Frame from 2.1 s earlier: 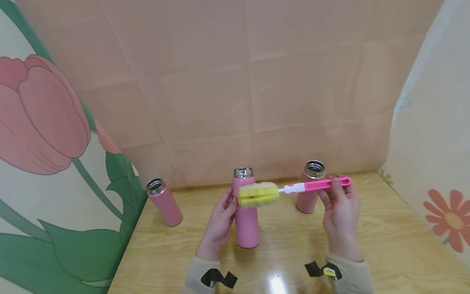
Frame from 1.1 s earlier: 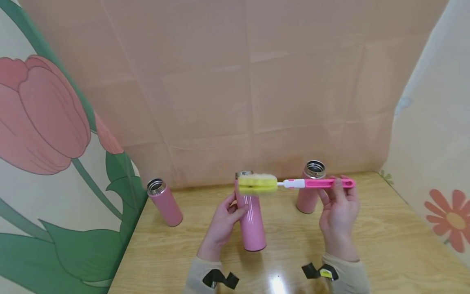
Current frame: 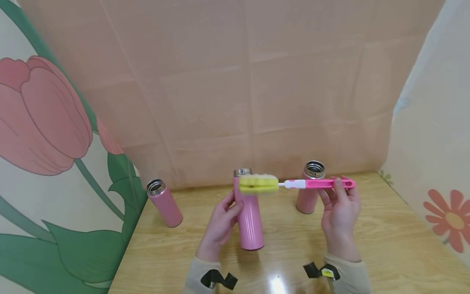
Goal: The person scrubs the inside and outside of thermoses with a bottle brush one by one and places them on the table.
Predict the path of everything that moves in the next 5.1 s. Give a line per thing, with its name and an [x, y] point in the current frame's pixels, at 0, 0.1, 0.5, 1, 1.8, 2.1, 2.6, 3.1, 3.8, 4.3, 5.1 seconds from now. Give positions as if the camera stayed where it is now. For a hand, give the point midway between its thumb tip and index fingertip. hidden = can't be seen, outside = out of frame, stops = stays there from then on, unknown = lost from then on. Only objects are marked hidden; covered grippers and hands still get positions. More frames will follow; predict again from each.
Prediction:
bottle brush with yellow sponge and pink handle: [296, 184] [295, 186] [294, 192] [293, 196] [284, 209] [284, 209] [285, 208] [296, 187] [296, 186] stops
pink thermos: [248, 212] [247, 211] [245, 207] [244, 207] [240, 203] [241, 203] [241, 203] [249, 210] [246, 209] [250, 213] [251, 214]
left hand: [251, 196] [250, 195] [246, 193] [247, 193] [239, 189] [240, 189] [240, 190] [248, 193] [251, 197] [256, 200] [256, 197]
right hand: [348, 177] [347, 177] [342, 177] [337, 177] [322, 182] [322, 183] [325, 181] [345, 176] [350, 176] stops

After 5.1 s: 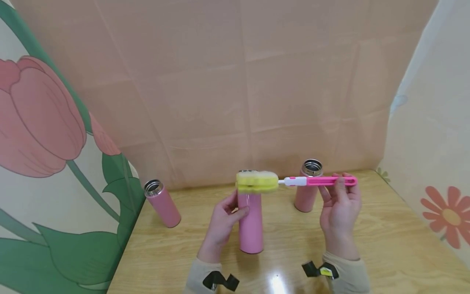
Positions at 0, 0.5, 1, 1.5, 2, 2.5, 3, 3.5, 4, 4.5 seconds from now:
bottle brush with yellow sponge and pink handle: [295, 181] [293, 185] [292, 190] [289, 200] [286, 213] [287, 208] [293, 184] [289, 182] [294, 179] [288, 196]
pink thermos: [250, 214] [249, 211] [247, 210] [242, 205] [241, 204] [241, 204] [248, 210] [248, 215] [249, 214] [245, 207]
left hand: [255, 197] [252, 196] [249, 195] [243, 192] [241, 191] [242, 192] [246, 193] [253, 199] [254, 199] [246, 192]
right hand: [350, 175] [344, 174] [341, 175] [332, 176] [321, 181] [325, 180] [342, 176] [341, 178] [347, 177] [332, 176]

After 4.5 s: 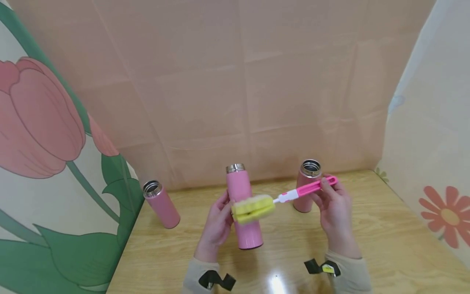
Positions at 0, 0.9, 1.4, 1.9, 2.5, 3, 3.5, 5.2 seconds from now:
bottle brush with yellow sponge and pink handle: [286, 196] [280, 214] [281, 213] [282, 212] [308, 224] [323, 224] [324, 224] [386, 150]
pink thermos: [244, 207] [229, 197] [229, 197] [230, 197] [239, 199] [251, 195] stops
left hand: [244, 193] [227, 185] [226, 185] [227, 185] [240, 194] [255, 190] [256, 188] [305, 186]
right hand: [330, 176] [317, 187] [319, 186] [319, 186] [344, 193] [361, 196] [362, 196] [462, 131]

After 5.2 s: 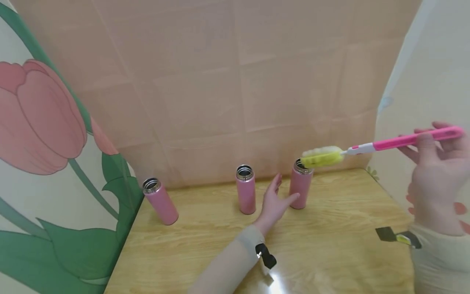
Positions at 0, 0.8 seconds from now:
bottle brush with yellow sponge and pink handle: [371, 147] [332, 134]
left hand: [298, 183] [310, 178]
right hand: [437, 129] [363, 104]

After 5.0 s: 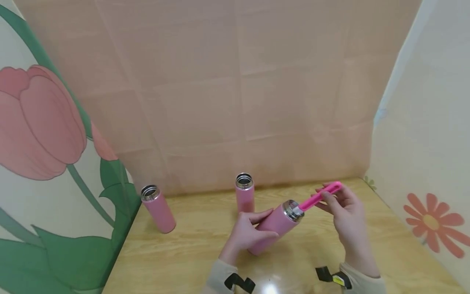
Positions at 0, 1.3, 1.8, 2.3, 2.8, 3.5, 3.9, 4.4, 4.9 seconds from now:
bottle brush with yellow sponge and pink handle: [296, 212] [316, 220] [294, 215] [285, 212] [287, 226] [302, 211] [310, 209] [311, 208] [301, 218]
pink thermos: [274, 227] [268, 238] [275, 225] [269, 218] [270, 240] [265, 227] [266, 225] [266, 223] [261, 229]
left hand: [285, 221] [276, 234] [282, 227] [278, 219] [279, 233] [274, 225] [275, 224] [273, 223] [270, 227]
right hand: [331, 189] [367, 203] [335, 199] [321, 198] [324, 204] [347, 195] [358, 190] [363, 190] [349, 209]

